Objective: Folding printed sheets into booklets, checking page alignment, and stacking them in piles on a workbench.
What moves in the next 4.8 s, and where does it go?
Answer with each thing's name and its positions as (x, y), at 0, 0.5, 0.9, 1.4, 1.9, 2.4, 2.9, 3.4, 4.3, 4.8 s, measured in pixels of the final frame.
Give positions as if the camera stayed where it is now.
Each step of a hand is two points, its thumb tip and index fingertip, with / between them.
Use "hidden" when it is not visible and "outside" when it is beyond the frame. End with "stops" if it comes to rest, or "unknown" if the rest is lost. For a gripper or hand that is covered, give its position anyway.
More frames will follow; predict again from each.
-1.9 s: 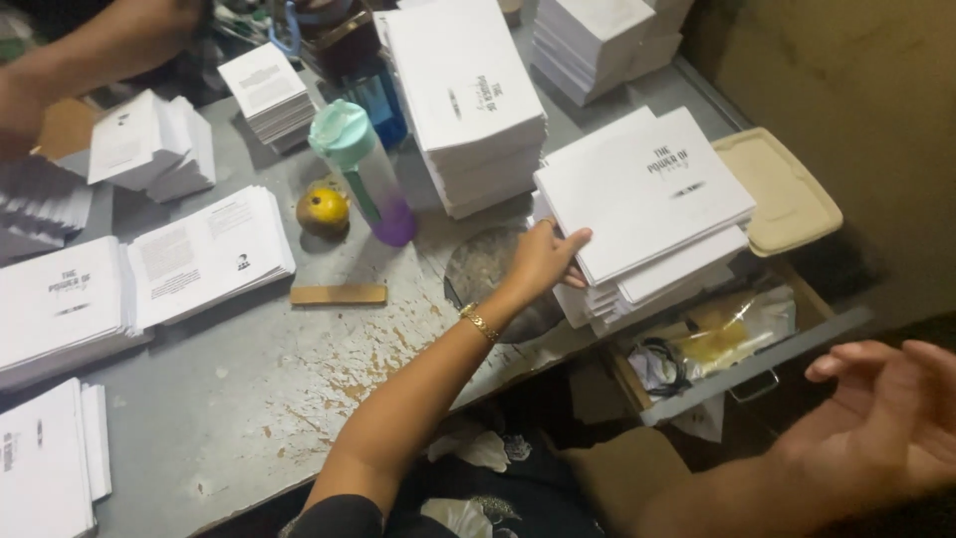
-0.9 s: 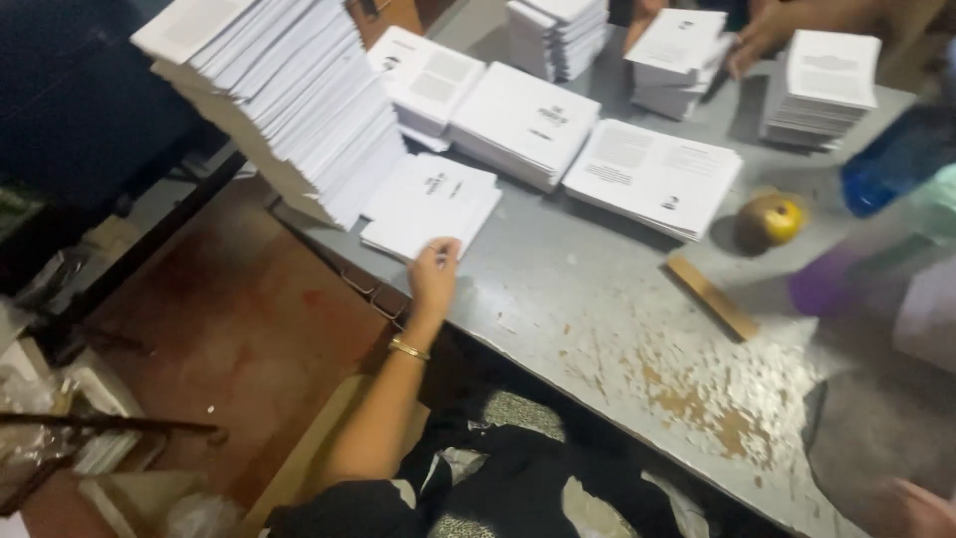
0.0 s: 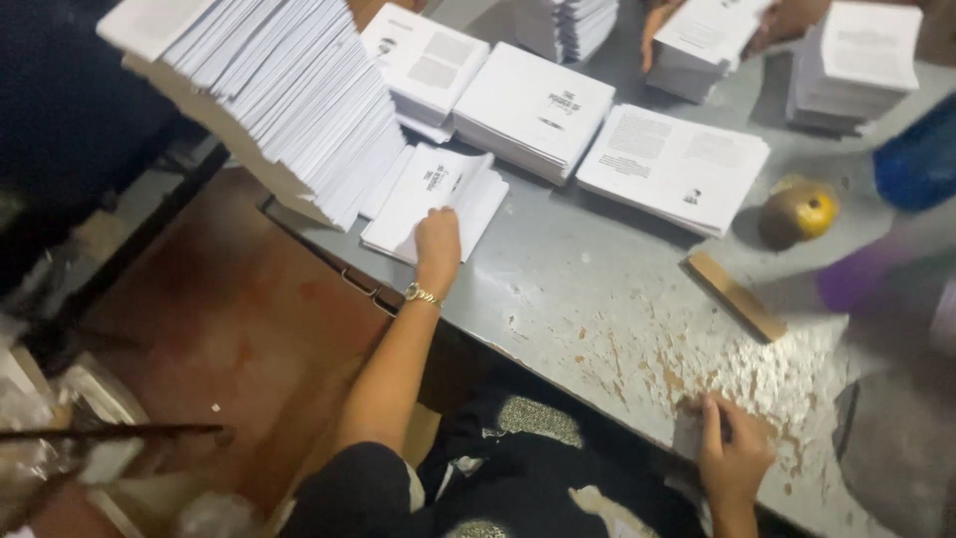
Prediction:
folded sheet with small portrait: hidden (464, 267) (530, 290) (580, 327) (572, 308) (536, 268) (551, 270) (621, 331) (623, 354) hidden
folded sheet with text and small drawings: hidden hidden hidden hidden hidden hidden hidden (532, 267) (533, 271) (629, 350)
left hand: (437, 226)/(448, 226) (424, 289)/(424, 286) (488, 287)/(476, 277) (553, 405)/(558, 414) (610, 368)/(611, 304) (514, 272)/(486, 242) (505, 279)/(499, 268) (653, 430)/(661, 395) (499, 294)/(466, 264) (629, 424)/(656, 412)
right hand: (708, 402)/(702, 395) (696, 406)/(689, 399) (697, 406)/(693, 396) (696, 406)/(692, 398) (691, 403)/(689, 399) (696, 402)/(691, 397) (693, 400)/(689, 396) (737, 404)/(735, 392) (635, 406)/(650, 385) (694, 401)/(773, 374)

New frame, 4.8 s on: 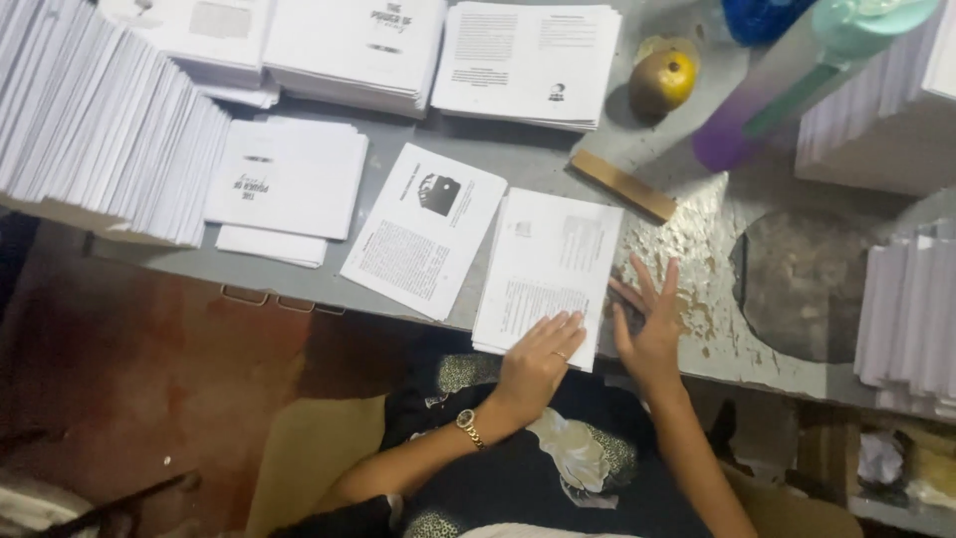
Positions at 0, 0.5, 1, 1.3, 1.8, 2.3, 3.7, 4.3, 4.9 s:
folded sheet with text and small drawings: (548, 276) (547, 278) (553, 278) (546, 286) (558, 294) (595, 287) (641, 290) (552, 296) (552, 307)
left hand: (567, 348)/(588, 329) (579, 360)/(585, 331) (524, 292)/(530, 270) (560, 255)/(539, 197) (505, 206)/(523, 201) (619, 326)/(619, 282) (514, 322)/(478, 268) (507, 298)/(511, 294) (508, 322)/(499, 309)
right hand: (620, 305)/(681, 259) (594, 309)/(675, 254) (557, 367)/(553, 330) (563, 373)/(561, 340) (557, 380)/(572, 331) (630, 337)/(646, 320) (661, 351)/(691, 341) (581, 343)/(568, 324) (593, 322)/(620, 301)

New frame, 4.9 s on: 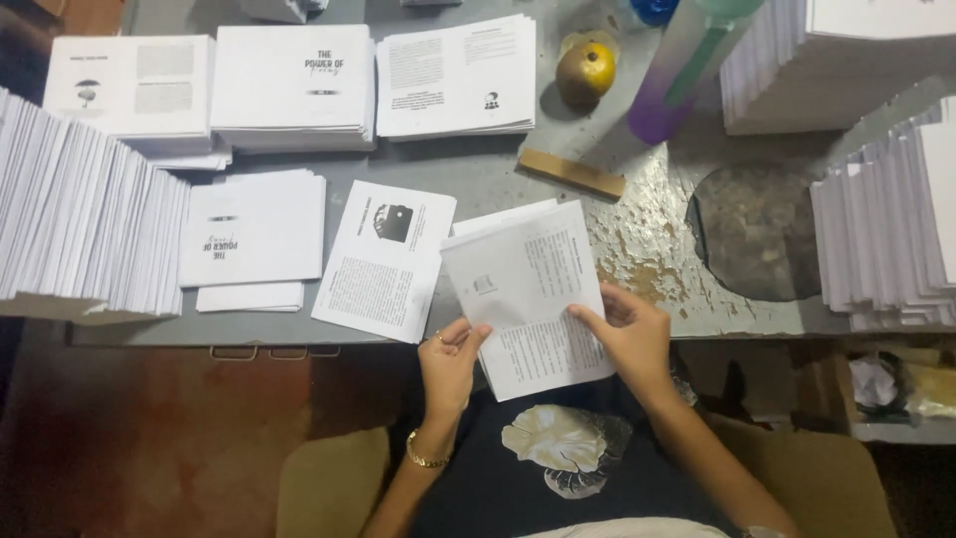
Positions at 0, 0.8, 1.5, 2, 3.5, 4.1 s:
folded sheet with text and small drawings: (527, 302) (513, 309) (528, 293) (525, 293) (516, 275) (510, 272)
wooden creasing stick: (571, 172) (571, 172) (571, 172) (571, 172) (557, 169) (577, 298)
left hand: (489, 326)/(479, 315) (467, 338)/(459, 342) (486, 305)/(462, 299) (479, 298)/(457, 288) (541, 294)/(549, 278) (533, 290)/(523, 264)
right hand: (566, 307)/(588, 283) (591, 329)/(596, 325) (590, 296)/(592, 290) (578, 291)/(581, 286) (555, 202)/(568, 177) (589, 309)/(563, 295)

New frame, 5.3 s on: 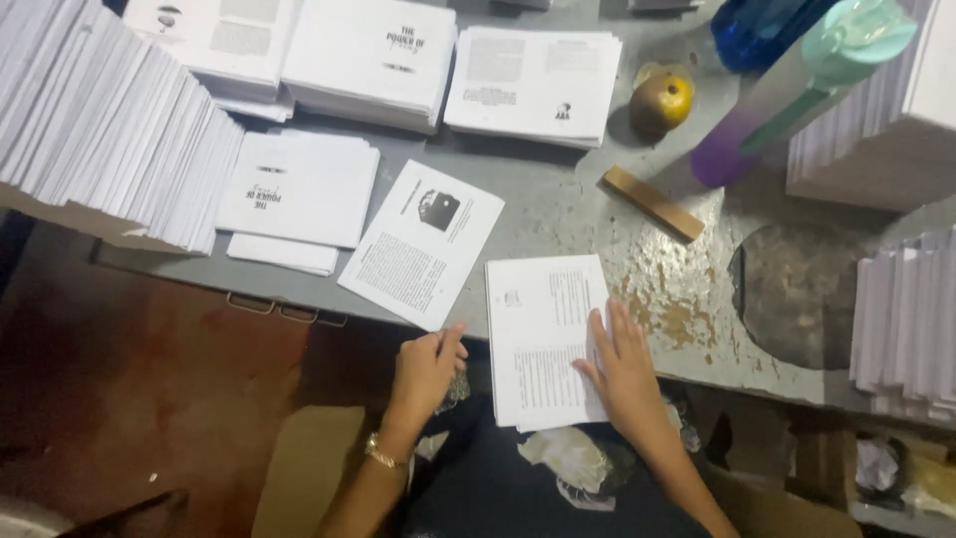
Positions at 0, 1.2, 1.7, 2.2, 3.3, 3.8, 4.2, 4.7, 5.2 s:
folded sheet with text and small drawings: (550, 339) (580, 288) (583, 250) stops
folded sheet with dark illustration: (421, 245) (421, 245) (424, 239) (546, 280) (552, 281) (567, 285) (560, 289) (544, 342) (547, 341)
left hand: (468, 331)/(472, 354) (442, 278)/(431, 256) (393, 275)/(350, 256) (564, 349)/(586, 334) (379, 286)/(376, 275) (456, 287)/(436, 267) (497, 324)/(489, 340) (507, 350)/(499, 341) (505, 346)/(507, 343)
right hand: (573, 360)/(592, 311) (633, 318)/(648, 289) (612, 332)/(591, 307) (601, 328)/(657, 287) (581, 356)/(572, 339) (603, 369)/(604, 347) (607, 355)/(622, 324) (604, 390)/(606, 365) (630, 389)/(628, 375)

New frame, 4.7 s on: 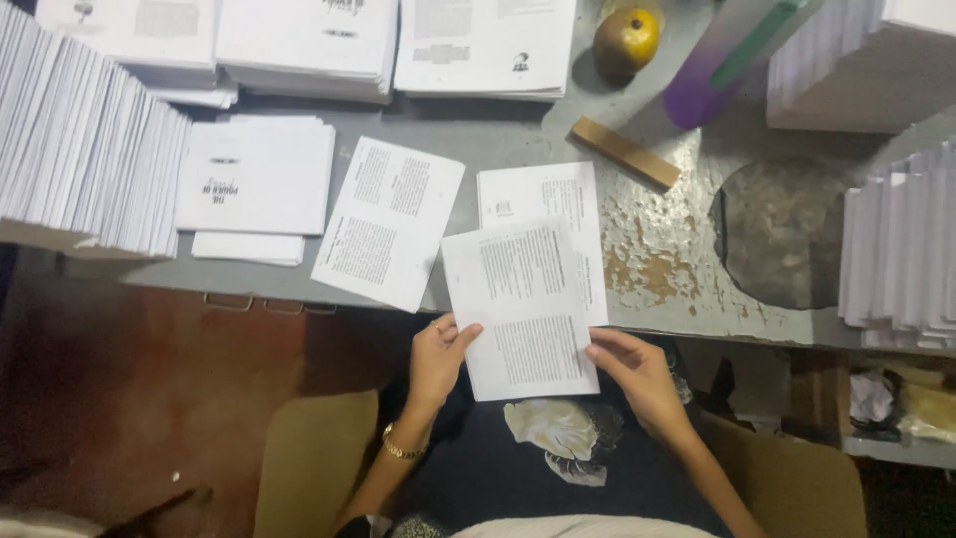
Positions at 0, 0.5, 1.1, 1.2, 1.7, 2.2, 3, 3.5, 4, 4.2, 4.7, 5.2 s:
folded sheet with dark illustration: (521, 309) (521, 310) (517, 314) (523, 316) (533, 246) (533, 244) (532, 242) (529, 245) (528, 245) (531, 245) (528, 241) (520, 244)
wooden creasing stick: (624, 152) (624, 152) (624, 152) (624, 152) (624, 152) (624, 152) (608, 151) (604, 240) (596, 234) (595, 184) (635, 155) (635, 155)
left hand: (482, 323)/(475, 315) (480, 319)/(482, 315) (485, 316)/(479, 302) (485, 317)/(474, 300) (508, 233)/(469, 204) (575, 265)/(578, 238) (572, 263)/(575, 239) (569, 266)/(555, 217) (569, 266)/(545, 211) (570, 265)/(545, 211) (548, 256)/(538, 211) (371, 262)/(294, 255)
right hand: (582, 352)/(584, 326) (599, 350)/(596, 336) (590, 338)/(600, 335) (590, 332)/(600, 331) (591, 253)/(600, 248) (584, 246)/(593, 242) (613, 173)/(621, 142) (616, 249)/(602, 227) (605, 245)/(593, 218) (600, 197)/(594, 172) (582, 235)/(584, 200) (540, 294)/(541, 257)

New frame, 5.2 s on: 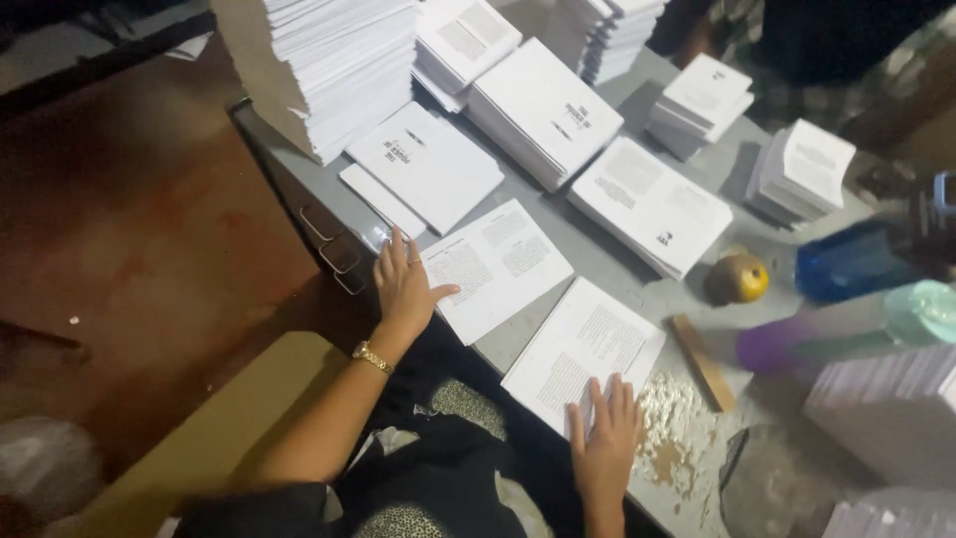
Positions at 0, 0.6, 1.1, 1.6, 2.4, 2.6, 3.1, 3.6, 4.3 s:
folded sheet with text columns and umbrella drawing: (490, 269) (581, 351) (578, 359) (595, 369) (586, 365) hidden hidden hidden hidden
folded sheet with title page: hidden (495, 274) (495, 274) (495, 274) (524, 300) (594, 366) (595, 366) (606, 361) (596, 363)
left hand: (458, 286)/(409, 238) (561, 395)/(587, 391) (560, 427)/(587, 415) (562, 386)/(564, 349) (477, 360)/(473, 356) (558, 411)/(583, 402) (562, 445)/(575, 411) (568, 400)/(573, 359) (593, 324)/(596, 280)
right hand: (572, 408)/(592, 380) (627, 418)/(706, 414) (613, 416)/(711, 418) (610, 420)/(648, 395) (609, 416)/(625, 387) (625, 425)/(661, 401) (569, 448)/(585, 424) (596, 446)/(597, 433) (589, 441)/(595, 439)

